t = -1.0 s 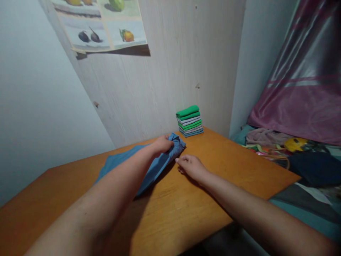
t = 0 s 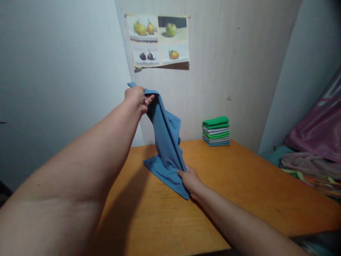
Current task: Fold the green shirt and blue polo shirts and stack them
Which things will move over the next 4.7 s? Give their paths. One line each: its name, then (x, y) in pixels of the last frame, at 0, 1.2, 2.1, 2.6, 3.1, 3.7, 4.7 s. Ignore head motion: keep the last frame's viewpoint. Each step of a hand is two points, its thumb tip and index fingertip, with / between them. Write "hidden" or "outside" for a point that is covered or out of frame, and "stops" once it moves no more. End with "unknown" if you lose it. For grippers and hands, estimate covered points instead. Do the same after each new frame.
blue polo shirt: (167, 146) (160, 140) (171, 183) (171, 186) stops
left hand: (141, 87)/(140, 87) (113, 143)/(109, 143) (113, 211)/(110, 198) (105, 200)/(103, 193) (135, 213)/(135, 197) (152, 182)/(152, 179) (172, 172)/(173, 169)
right hand: (177, 171)/(175, 168) (214, 137)/(209, 131) (235, 192)/(228, 189) (243, 188)/(234, 184) (215, 194)/(213, 179) (209, 171)/(208, 165) (183, 156)/(182, 156)

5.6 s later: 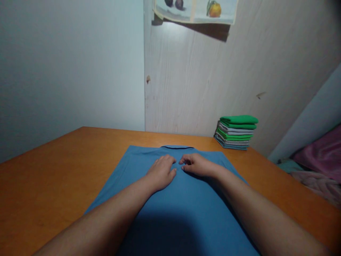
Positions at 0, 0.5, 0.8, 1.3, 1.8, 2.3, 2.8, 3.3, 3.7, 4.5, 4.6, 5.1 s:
left hand: (175, 170)/(177, 165) (179, 171)/(180, 165) (180, 171)/(181, 164) (176, 167)/(174, 158) (170, 164)/(162, 154) (170, 163)/(162, 154) (169, 163)/(161, 153) (171, 163)/(162, 154) (170, 163)/(161, 152) (168, 161)/(158, 152) stops
right hand: (182, 170)/(180, 166) (181, 165)/(182, 168) (181, 152)/(182, 141) (178, 161)/(180, 153) (178, 161)/(180, 153) (180, 159)/(186, 150) (180, 158)/(186, 151) (181, 157)/(187, 148) unknown

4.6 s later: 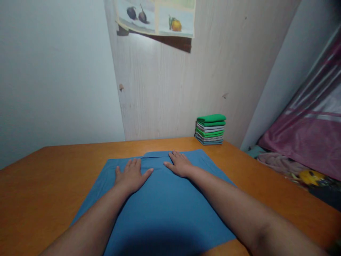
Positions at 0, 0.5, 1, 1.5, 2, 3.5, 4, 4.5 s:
left hand: (152, 169)/(141, 160) (152, 169)/(141, 161) (151, 168)/(140, 159) (177, 192)/(179, 178) (176, 197)/(179, 178) (132, 231)/(128, 203) (137, 244)/(127, 205) (135, 240)/(125, 203)
right hand: (163, 163)/(169, 154) (178, 154)/(180, 150) (198, 169)/(201, 159) (187, 199)/(185, 177) (189, 197)/(186, 176) (188, 197)/(186, 177) (187, 196)/(186, 177) unknown

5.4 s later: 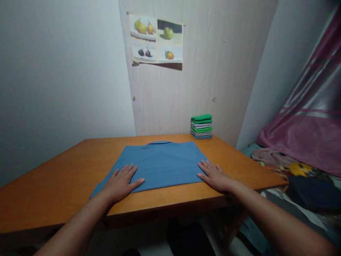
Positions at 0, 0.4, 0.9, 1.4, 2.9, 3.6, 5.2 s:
blue polo shirt: (160, 164) (160, 164) (163, 163) (162, 164) (159, 165) (161, 161) (159, 156)
left hand: (142, 181)/(137, 167) (132, 184)/(132, 175) (113, 195)/(118, 190) (120, 192)/(118, 188) (103, 189)/(104, 193) (117, 152)/(117, 155) (127, 147)/(125, 147)
right hand: (198, 175)/(198, 164) (211, 179)/(206, 169) (214, 177)/(213, 179) (213, 174)/(211, 174) (216, 164)/(216, 165) (203, 145)/(205, 144) (188, 138)/(188, 140)

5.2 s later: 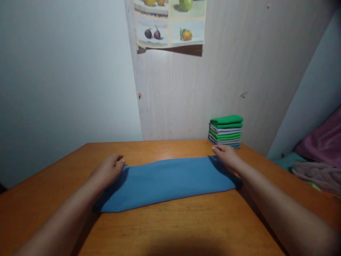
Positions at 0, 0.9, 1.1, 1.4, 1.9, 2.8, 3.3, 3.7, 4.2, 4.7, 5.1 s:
blue polo shirt: (170, 180) (170, 180) (170, 180) (170, 180) (170, 180) (172, 180) (171, 177) (177, 169) (179, 204) (182, 211) (180, 210)
left hand: (128, 160)/(126, 158) (169, 176)/(168, 165) (169, 175)/(167, 164) (169, 175)/(167, 164) (169, 175)/(167, 164) (138, 177)/(134, 173) (133, 169)/(131, 167) (121, 176)/(128, 172) (108, 226)/(114, 224) (124, 216)/(124, 213) (127, 232)/(129, 228)
right hand: (210, 149)/(209, 151) (189, 168)/(192, 159) (192, 167)/(195, 159) (197, 165)/(201, 157) (198, 166)/(203, 158) (211, 168)/(205, 164) (210, 162)/(206, 160) (226, 166)/(222, 163) (246, 198)/(241, 194) (263, 195)/(254, 190) (252, 203)/(245, 198)

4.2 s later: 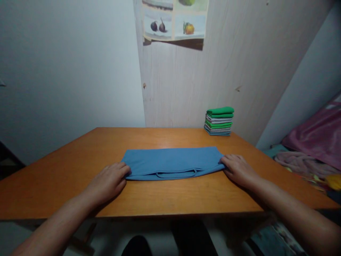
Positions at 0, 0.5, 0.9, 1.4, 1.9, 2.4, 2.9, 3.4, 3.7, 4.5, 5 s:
blue polo shirt: (174, 162) (176, 163) (175, 163) (173, 166) (175, 164) (175, 162) (174, 165) (170, 165) (170, 164) (164, 164) (164, 163)
left hand: (124, 179)/(128, 179) (136, 172)/(134, 172) (138, 182)/(138, 182) (121, 175)/(122, 176) (152, 176)/(158, 168) (151, 167)/(155, 164) (153, 177)/(151, 179) (194, 168)/(191, 158) (195, 173)/(192, 162) (194, 172)/(190, 161) (195, 172)/(189, 159)
right hand: (225, 168)/(222, 166) (236, 165)/(232, 163) (228, 170)/(225, 169) (218, 171)/(215, 168) (202, 172)/(198, 165) (203, 166)/(199, 163) (202, 175)/(200, 176) (201, 177)/(199, 177) (217, 160)/(214, 162) (219, 148)/(218, 150) (197, 155)/(200, 149)

